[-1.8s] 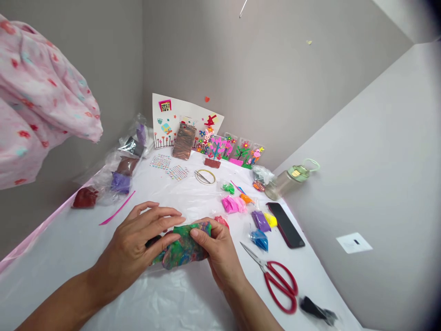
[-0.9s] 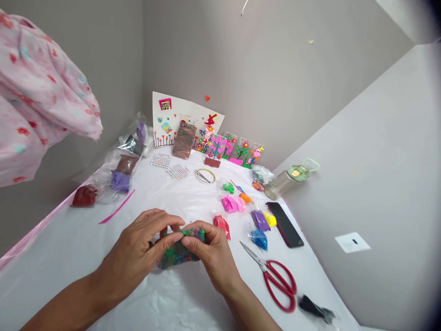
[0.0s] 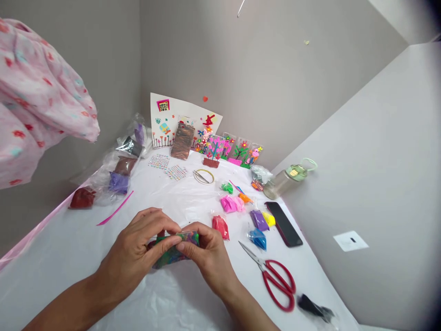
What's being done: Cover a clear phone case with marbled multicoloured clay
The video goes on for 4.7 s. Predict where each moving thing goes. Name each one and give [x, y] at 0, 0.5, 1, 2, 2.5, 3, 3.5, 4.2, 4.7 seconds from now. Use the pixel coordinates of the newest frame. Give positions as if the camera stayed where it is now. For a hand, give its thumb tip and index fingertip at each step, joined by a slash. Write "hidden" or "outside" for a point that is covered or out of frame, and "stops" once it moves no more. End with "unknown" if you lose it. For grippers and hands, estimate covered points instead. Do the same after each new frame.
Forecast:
clear phone case with green multicoloured marbled clay: [163, 250] [163, 256] [164, 254] [159, 248] [165, 250] [173, 241] [175, 232] [187, 239] [186, 228]
left hand: [178, 237]/[179, 234] [175, 236]/[191, 231] [174, 234]/[195, 227] [181, 236]/[186, 233] [177, 235]/[182, 234] [173, 233]/[177, 221] [161, 217]/[155, 186] [167, 215]/[172, 201] [183, 230]/[177, 210]
right hand: [175, 245]/[179, 242] [176, 247]/[178, 243] [177, 242]/[182, 244] [174, 246]/[178, 244] [180, 242]/[183, 240] [191, 232]/[195, 229] [201, 226]/[204, 227] [188, 243]/[193, 233] [195, 229]/[196, 227]

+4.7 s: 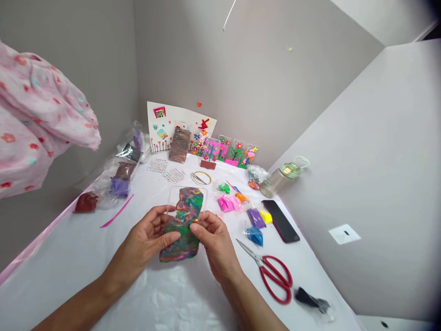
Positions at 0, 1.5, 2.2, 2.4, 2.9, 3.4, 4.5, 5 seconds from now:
clear phone case with green multicoloured marbled clay: [183, 225] [175, 232] [176, 232] [176, 230] [177, 224] [184, 219] [170, 235] [171, 235]
left hand: [180, 227]/[175, 210] [182, 230]/[185, 221] [186, 238]/[186, 227] [186, 242]/[186, 229] [183, 233]/[180, 218] [182, 233]/[183, 218] [177, 225]/[177, 224] [177, 227]/[178, 220]
right hand: [190, 225]/[193, 224] [182, 228]/[188, 241] [187, 223]/[192, 237] [187, 223]/[193, 237] [182, 229]/[187, 231] [183, 231]/[183, 226] [182, 228]/[183, 232] [180, 231]/[184, 236]

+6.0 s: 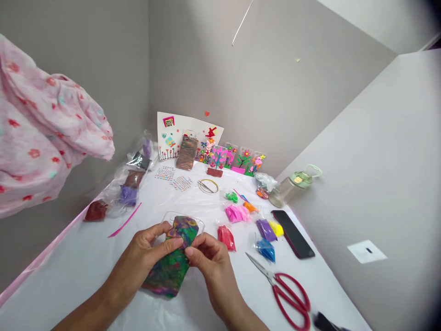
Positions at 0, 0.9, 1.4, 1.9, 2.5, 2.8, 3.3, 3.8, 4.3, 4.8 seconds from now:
clear phone case with green multicoloured marbled clay: [174, 255] [173, 256] [185, 248] [181, 252] [176, 260] [175, 260] [169, 266] [170, 266] [166, 268] [171, 270]
left hand: [182, 238]/[183, 233] [179, 236]/[180, 234] [183, 241]/[173, 250] [181, 237]/[176, 247] [185, 243]/[181, 240] [184, 242]/[182, 239] [182, 243]/[180, 242] [185, 236]/[179, 241] [180, 236]/[178, 242] [183, 239]/[183, 233]
right hand: [186, 251]/[189, 254] [185, 252]/[190, 257] [193, 245]/[187, 232] [188, 249]/[185, 237] [182, 251]/[180, 243] [180, 255]/[177, 243] [174, 260]/[171, 246] [172, 260]/[171, 248] [171, 264]/[171, 254] [193, 242]/[192, 239]

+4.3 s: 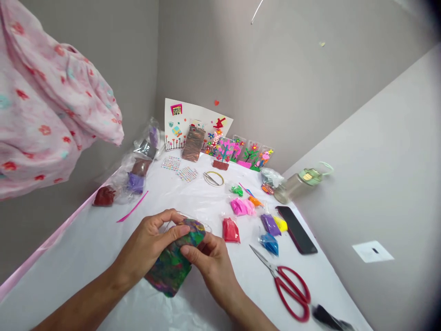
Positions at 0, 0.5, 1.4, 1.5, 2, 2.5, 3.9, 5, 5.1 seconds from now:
clear phone case with green multicoloured marbled clay: [176, 255] [180, 257] [204, 257] [206, 260] [206, 268] [210, 271] [203, 270] [198, 213] [199, 213]
left hand: [189, 225]/[186, 231] [192, 229]/[191, 223] [194, 229]/[189, 225] [197, 241]/[194, 229] [198, 246]/[188, 253] [197, 255]/[195, 251] [194, 255]/[185, 259] [194, 226]/[188, 227] [189, 221]/[184, 231]
right hand: [181, 252]/[180, 242] [202, 231]/[200, 229] [199, 233]/[203, 238] [198, 237]/[205, 242] [194, 250]/[199, 247] [207, 237]/[206, 243] [197, 274]/[192, 236] [199, 234]/[195, 229] [197, 237]/[193, 227]

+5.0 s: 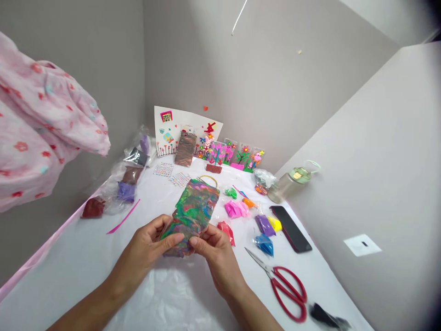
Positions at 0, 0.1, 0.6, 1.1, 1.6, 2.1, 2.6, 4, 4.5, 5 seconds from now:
clear phone case with green multicoloured marbled clay: [189, 219] [190, 219] [188, 221] [187, 223] [185, 227] [184, 227] [185, 224] [200, 224] [197, 227] [189, 234]
left hand: [185, 232]/[181, 234] [181, 227]/[176, 237] [179, 227]/[176, 234] [177, 222]/[179, 230] [180, 230]/[177, 225] [177, 225]/[178, 231] [177, 223]/[182, 221] [180, 227]/[177, 236] [181, 231]/[180, 228] [179, 230]/[177, 232]
right hand: [190, 240]/[187, 235] [187, 243]/[185, 233] [180, 247]/[179, 237] [180, 247]/[179, 236] [177, 250]/[175, 237] [173, 254]/[173, 240] [179, 249]/[177, 235] [195, 234]/[190, 224] [190, 239]/[185, 229] [182, 247]/[177, 238]

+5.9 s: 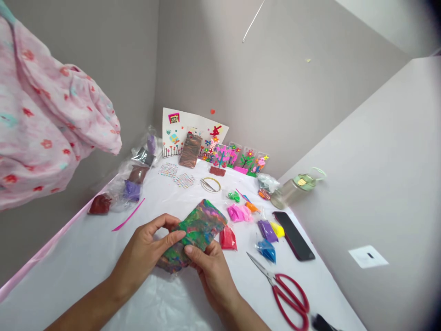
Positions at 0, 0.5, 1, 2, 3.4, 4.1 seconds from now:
clear phone case with green multicoloured marbled clay: [192, 235] [192, 243] [193, 242] [191, 244] [189, 243] [192, 241]
left hand: [187, 228]/[182, 227] [182, 227]/[185, 210] [182, 229]/[184, 221] [181, 231]/[190, 223] [186, 228]/[183, 231] [181, 229]/[183, 225]
right hand: [188, 246]/[182, 237] [195, 239]/[188, 225] [195, 240]/[189, 228] [192, 243]/[189, 227] [189, 245]/[185, 234] [196, 237]/[192, 227]

